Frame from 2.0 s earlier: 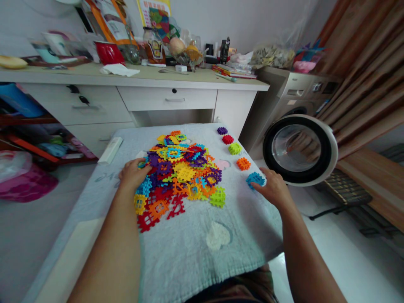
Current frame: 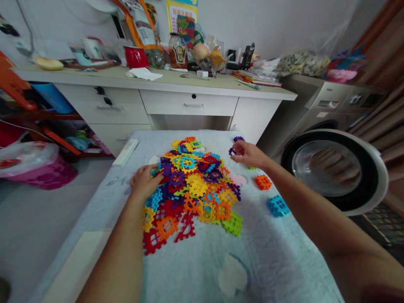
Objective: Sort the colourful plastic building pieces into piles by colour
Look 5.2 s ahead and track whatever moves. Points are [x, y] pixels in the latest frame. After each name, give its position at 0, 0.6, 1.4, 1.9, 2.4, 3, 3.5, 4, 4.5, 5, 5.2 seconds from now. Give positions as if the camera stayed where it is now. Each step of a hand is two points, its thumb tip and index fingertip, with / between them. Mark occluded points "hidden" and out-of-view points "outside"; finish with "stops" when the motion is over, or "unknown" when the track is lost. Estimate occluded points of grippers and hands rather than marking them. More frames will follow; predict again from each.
purple plastic building piece: [234, 152] [238, 139] stops
right hand: [232, 157]/[232, 151] [237, 137]/[243, 137] [235, 132]/[235, 133] [221, 163]/[211, 159] [214, 165]/[207, 160] [223, 157]/[219, 152] [219, 162]/[214, 162] [205, 171]/[204, 165] [215, 159]/[213, 161] [217, 161]/[217, 155] [217, 164]/[215, 159]

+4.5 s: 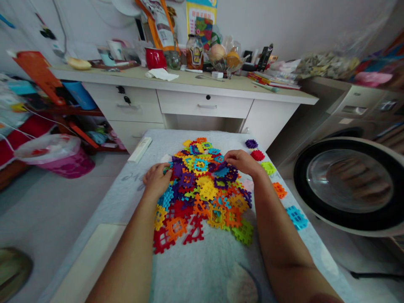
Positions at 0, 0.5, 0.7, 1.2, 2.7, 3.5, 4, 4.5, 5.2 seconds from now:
purple plastic building piece: hidden [229, 166] [230, 163] [233, 153] [241, 144] stops
right hand: [228, 162]/[225, 164] [229, 164]/[228, 158] [228, 167]/[226, 161] [233, 159]/[231, 151] [239, 154]/[237, 152] [237, 152]/[235, 149] [232, 153]/[231, 151] [227, 175]/[223, 168] [230, 178]/[232, 172]

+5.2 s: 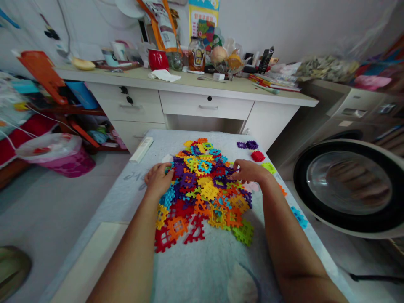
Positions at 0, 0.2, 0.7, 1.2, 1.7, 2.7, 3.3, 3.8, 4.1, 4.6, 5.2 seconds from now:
purple plastic building piece: [233, 174] [232, 171] [239, 152] [239, 151] [240, 142] stops
purple square frame piece: [220, 181] [220, 181] [220, 181] [220, 181] [220, 181] [220, 181] [220, 181] [220, 181] [220, 177] [230, 167] [233, 153]
right hand: [231, 178]/[233, 172] [233, 178]/[232, 169] [241, 157]/[239, 154] [242, 154]/[239, 152] [244, 140]/[241, 139] [241, 146]/[236, 142] [242, 145]/[241, 137] [226, 186]/[227, 181] [226, 187]/[226, 188] [232, 167]/[231, 165] [232, 159]/[237, 154]

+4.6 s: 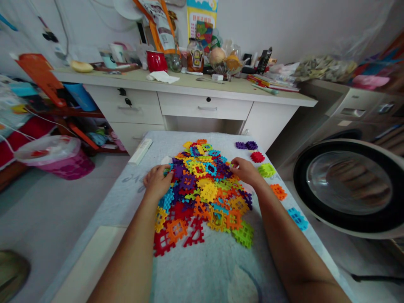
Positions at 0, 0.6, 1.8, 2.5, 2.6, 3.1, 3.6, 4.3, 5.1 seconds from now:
purple square frame piece: [230, 168] [233, 154] hidden [239, 144] [239, 144] [239, 144] hidden hidden hidden
purple plastic building piece: [189, 182] [189, 182] [189, 182] [193, 180] [196, 178] [216, 161] [241, 142] [241, 143] [243, 144]
left hand: [170, 172]/[170, 167] [170, 172]/[170, 167] [171, 171]/[171, 167] [166, 167]/[170, 167] [164, 165]/[168, 165] [169, 165]/[169, 161] [173, 170]/[172, 166] stops
right hand: [231, 168]/[231, 166] [231, 160]/[236, 155] unknown

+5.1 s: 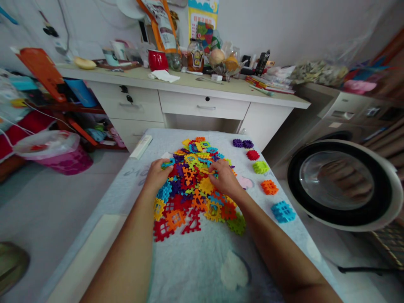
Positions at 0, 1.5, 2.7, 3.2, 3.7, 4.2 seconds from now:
yellow square frame piece: [213, 173] [232, 170] [280, 174] [292, 194] [244, 200] [241, 200]
right hand: [212, 175]/[210, 174] [231, 176]/[232, 165] [276, 177]/[281, 171] [287, 198]/[292, 189] [241, 205]/[243, 192] [238, 205]/[240, 194]

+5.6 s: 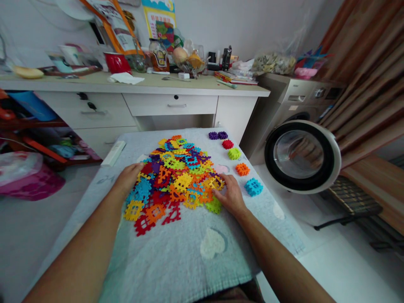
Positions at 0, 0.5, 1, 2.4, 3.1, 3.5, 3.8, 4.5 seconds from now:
left hand: [144, 165]/[146, 167] [153, 177]/[144, 171] [162, 207]/[151, 181] [172, 210]/[164, 183] [167, 202]/[163, 181] [164, 198]/[163, 185] [163, 196]/[165, 186] [165, 200]/[156, 184]

